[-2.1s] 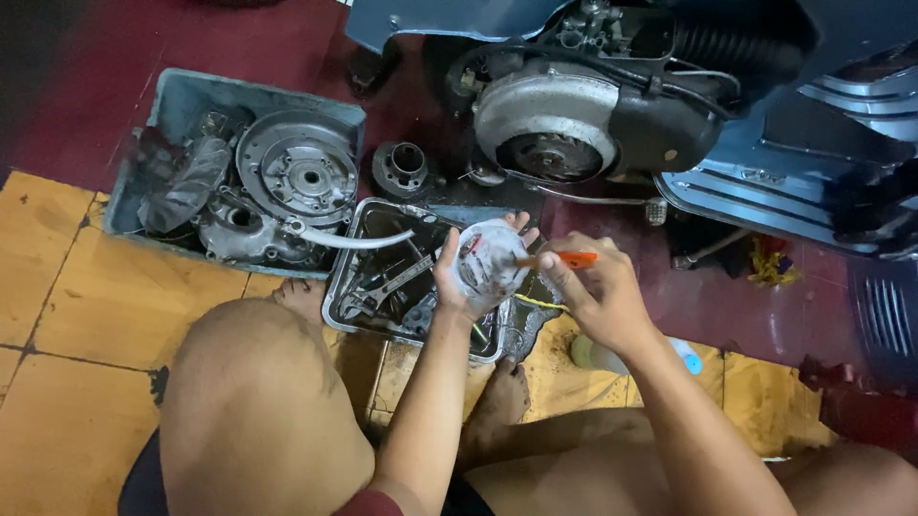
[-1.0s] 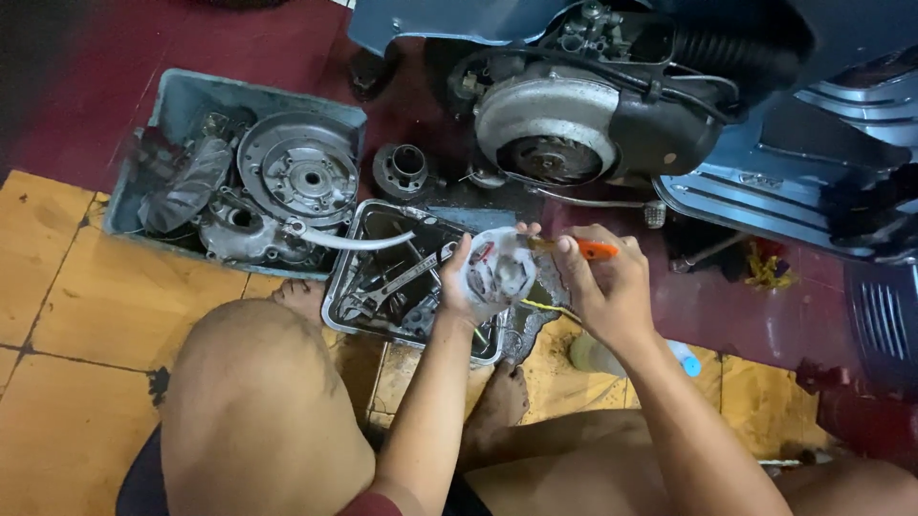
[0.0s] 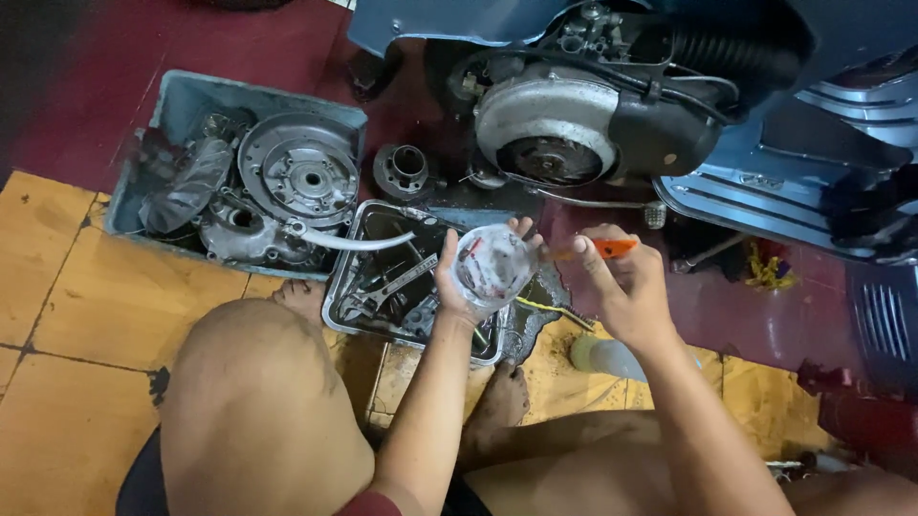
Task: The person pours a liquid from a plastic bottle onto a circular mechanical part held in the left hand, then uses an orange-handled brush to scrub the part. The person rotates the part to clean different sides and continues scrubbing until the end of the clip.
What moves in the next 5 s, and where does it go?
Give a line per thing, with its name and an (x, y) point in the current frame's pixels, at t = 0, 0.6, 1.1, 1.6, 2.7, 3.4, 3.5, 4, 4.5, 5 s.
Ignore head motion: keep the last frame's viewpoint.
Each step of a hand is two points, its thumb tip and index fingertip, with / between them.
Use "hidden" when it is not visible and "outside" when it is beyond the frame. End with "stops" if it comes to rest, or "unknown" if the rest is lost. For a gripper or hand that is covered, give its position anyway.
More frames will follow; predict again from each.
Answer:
orange-handled brush: (585, 251) (562, 266) (551, 262) (546, 264) (538, 272) (546, 265) (538, 275) (541, 266) (536, 271) (535, 276)
right hand: (574, 238)/(564, 256) (549, 264)/(542, 277) (547, 254)/(536, 270) (542, 258)/(534, 267) (529, 278)/(526, 270) (534, 271)/(536, 258) (531, 280)/(530, 274) (529, 275)/(531, 267) (531, 280)/(531, 269) (526, 282)/(521, 272)

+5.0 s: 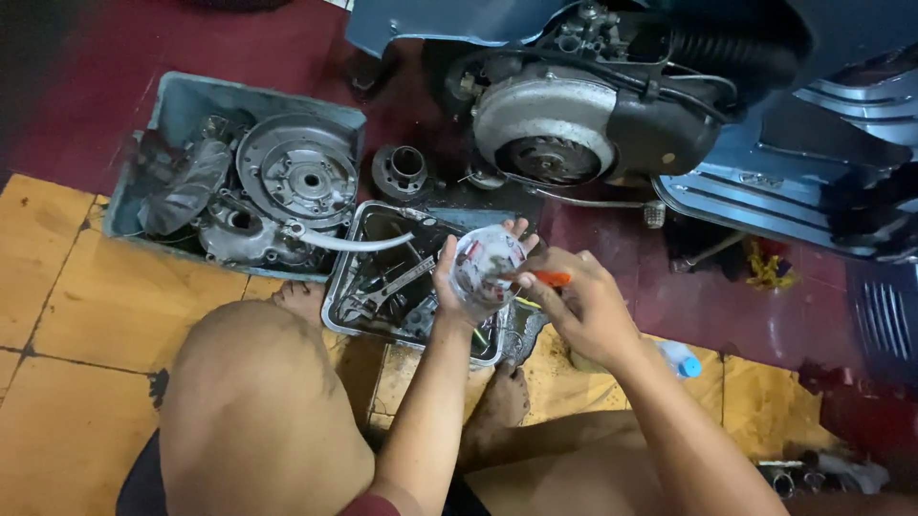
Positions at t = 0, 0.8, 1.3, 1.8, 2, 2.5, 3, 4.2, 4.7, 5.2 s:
orange-handled brush: (534, 277) (535, 275) (547, 263) (538, 275) (547, 268) (545, 268) (549, 265) (543, 269) (538, 267) (540, 275)
right hand: (525, 283)/(520, 273) (537, 285)/(529, 272) (540, 271)/(536, 261) (519, 277)/(517, 268) (532, 273)/(529, 264) (535, 271)/(527, 273) (538, 268)/(535, 258) (533, 273)/(528, 266) (528, 276)/(530, 263) (529, 278)/(526, 270)

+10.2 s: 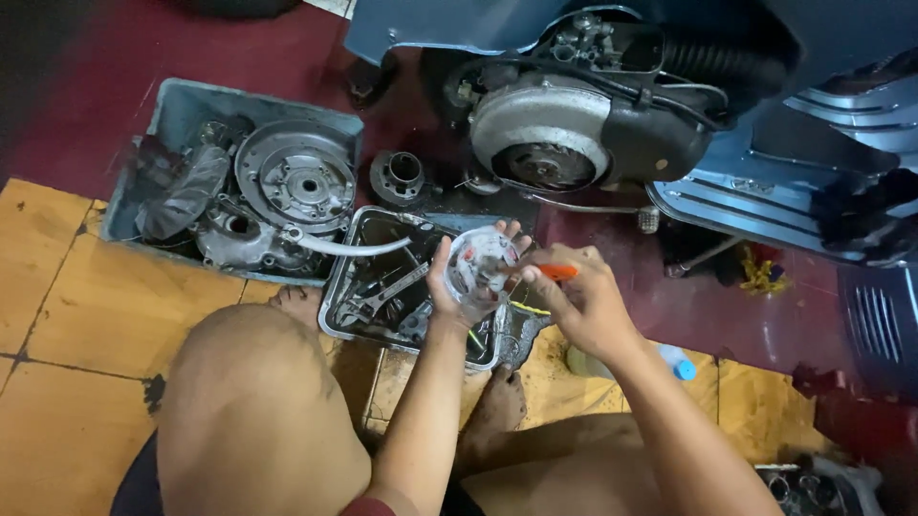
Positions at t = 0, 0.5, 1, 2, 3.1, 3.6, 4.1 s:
round metal stator plate with coils: (482, 267) (479, 263) (477, 265) (478, 265) (480, 266) (466, 264) (462, 259)
orange-handled brush: (535, 271) (547, 271) (548, 266) (542, 267) (566, 256) (554, 255) (504, 302)
left hand: (443, 238)/(500, 221) (442, 238)/(493, 218) (437, 239)/(486, 219) (441, 238)/(489, 220) (434, 239)/(496, 218) (416, 242)/(478, 210) (420, 239)/(458, 208)
right hand: (523, 277)/(523, 268) (543, 269)/(541, 282) (554, 263)/(548, 271) (542, 264)/(543, 272) (563, 253)/(562, 257) (549, 254)/(544, 259) (503, 309)/(501, 305)

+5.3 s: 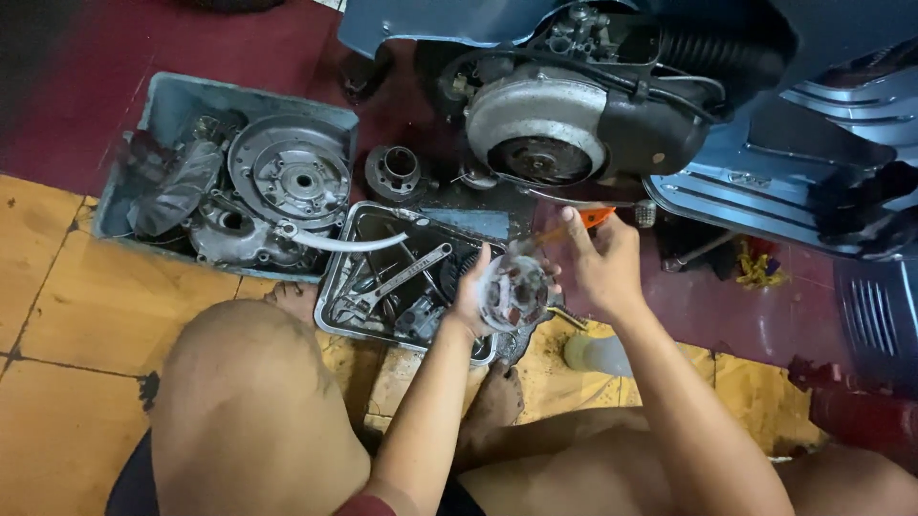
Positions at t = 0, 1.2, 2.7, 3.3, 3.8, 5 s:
round metal stator plate with coils: (512, 292) (470, 263) (474, 261) (476, 261) (477, 260) (487, 263)
orange-handled brush: (565, 229) (564, 251) (551, 258) (529, 263) (536, 264) (540, 248)
left hand: (484, 241)/(536, 249) (425, 230)/(496, 213) (430, 231)/(488, 210) (435, 233)/(487, 211) (438, 237)/(486, 215) (452, 234)/(503, 218)
right hand: (574, 213)/(568, 231) (561, 241)/(561, 260) (546, 251)/(540, 253) (532, 260)/(527, 263) (532, 261)/(525, 268) (533, 244)/(524, 247)

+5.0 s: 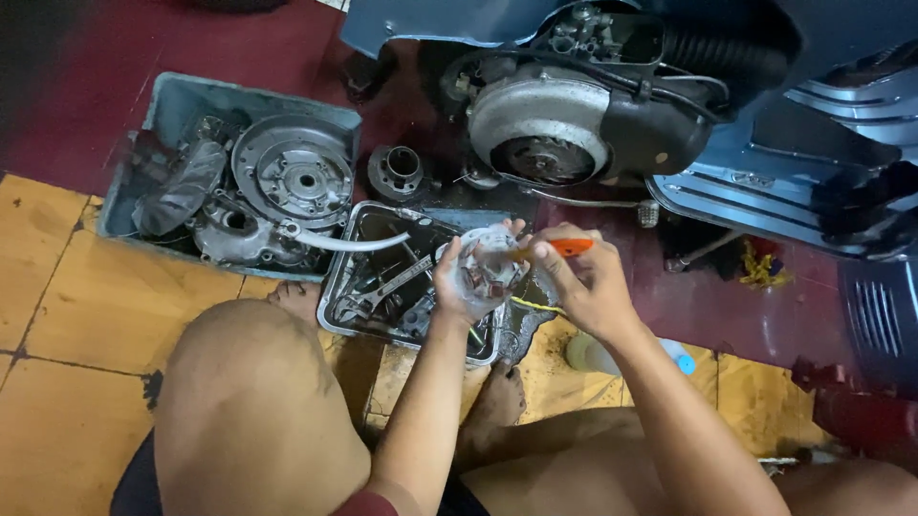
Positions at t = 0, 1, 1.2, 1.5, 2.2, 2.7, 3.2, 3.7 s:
orange-handled brush: (544, 249) (562, 233) (563, 237) (561, 239) (566, 243) (558, 249) (555, 250) (552, 256)
left hand: (455, 235)/(506, 219) (455, 241)/(501, 233) (464, 243)/(508, 235) (463, 245)/(504, 240) (465, 236)/(519, 226) (470, 232)/(510, 230) (445, 236)/(504, 223) (436, 236)/(492, 217)
right hand: (537, 245)/(528, 248) (557, 228)/(547, 230) (559, 229)/(550, 236) (554, 236)/(552, 237) (558, 236)/(548, 242) (557, 243)/(550, 248) (545, 246)/(546, 247) (544, 256)/(544, 255)

